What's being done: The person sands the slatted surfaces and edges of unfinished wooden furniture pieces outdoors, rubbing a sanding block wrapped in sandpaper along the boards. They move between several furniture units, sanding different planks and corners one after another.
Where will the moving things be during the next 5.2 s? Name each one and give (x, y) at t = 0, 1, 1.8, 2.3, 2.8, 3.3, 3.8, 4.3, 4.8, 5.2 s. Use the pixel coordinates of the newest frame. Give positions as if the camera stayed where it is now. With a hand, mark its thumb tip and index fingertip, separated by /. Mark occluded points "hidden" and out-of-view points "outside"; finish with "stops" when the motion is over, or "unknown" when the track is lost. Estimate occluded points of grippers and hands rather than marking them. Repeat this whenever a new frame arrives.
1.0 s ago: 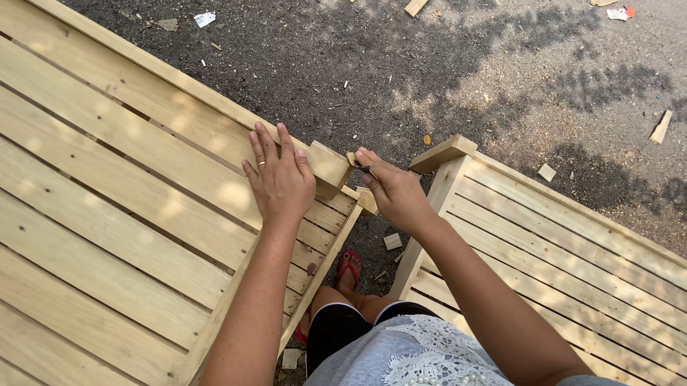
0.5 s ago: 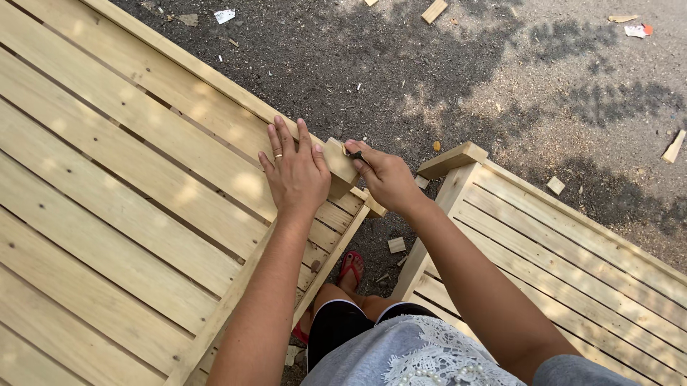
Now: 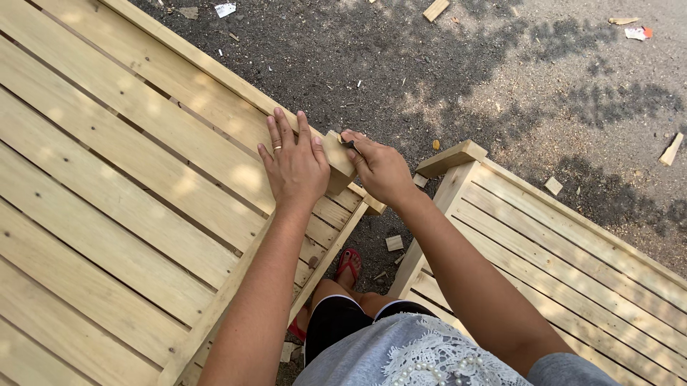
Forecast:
folded black and tan sandpaper: (348, 144) (356, 144) (358, 146) (355, 178) (357, 154) (353, 171) (355, 134) (337, 143) (216, 286) (152, 345)
left hand: (315, 137)/(299, 113) (315, 139)/(301, 114) (313, 140)/(298, 114) (314, 139)/(296, 112) (314, 140)/(296, 113) (315, 139)/(298, 113) (304, 127)/(292, 99) (283, 149)/(269, 124) (152, 333)/(120, 314) outside
right hand: (351, 152)/(346, 135) (363, 160)/(362, 151) (358, 158)/(350, 150) (348, 189)/(348, 160) (348, 185)/(359, 159) (343, 187)/(349, 159) (320, 162)/(315, 135) (310, 164)/(301, 137) (204, 321)/(179, 298) (150, 384)/(118, 371)

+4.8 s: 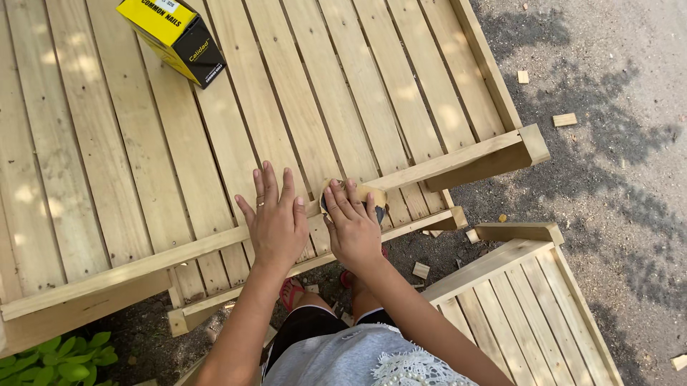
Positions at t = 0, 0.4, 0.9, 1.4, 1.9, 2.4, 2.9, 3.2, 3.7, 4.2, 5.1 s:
folded black and tan sandpaper: (359, 199) (291, 207) (192, 225) (219, 200) (79, 254) (36, 272) (35, 245) (18, 173) (47, 206) (11, 181) (55, 245)
left hand: (300, 198)/(286, 169) (196, 225)/(173, 199) (162, 257)/(135, 231) (115, 283)/(72, 263) (75, 324)/(16, 325) (32, 328)/(11, 325) (31, 270)/(33, 257) (44, 251)/(41, 242) (37, 272)/(26, 261) (42, 279)/(43, 267) (47, 295)/(3, 280)
right hand: (330, 218)/(329, 189) (266, 233)/(255, 208) (170, 242)/(179, 232) (217, 205)/(246, 208) (62, 287)/(28, 260) (31, 324)/outside (22, 273)/outside outside/(1, 148) (61, 218)/(42, 214) (28, 210)/(29, 210) (74, 262)/(64, 263)

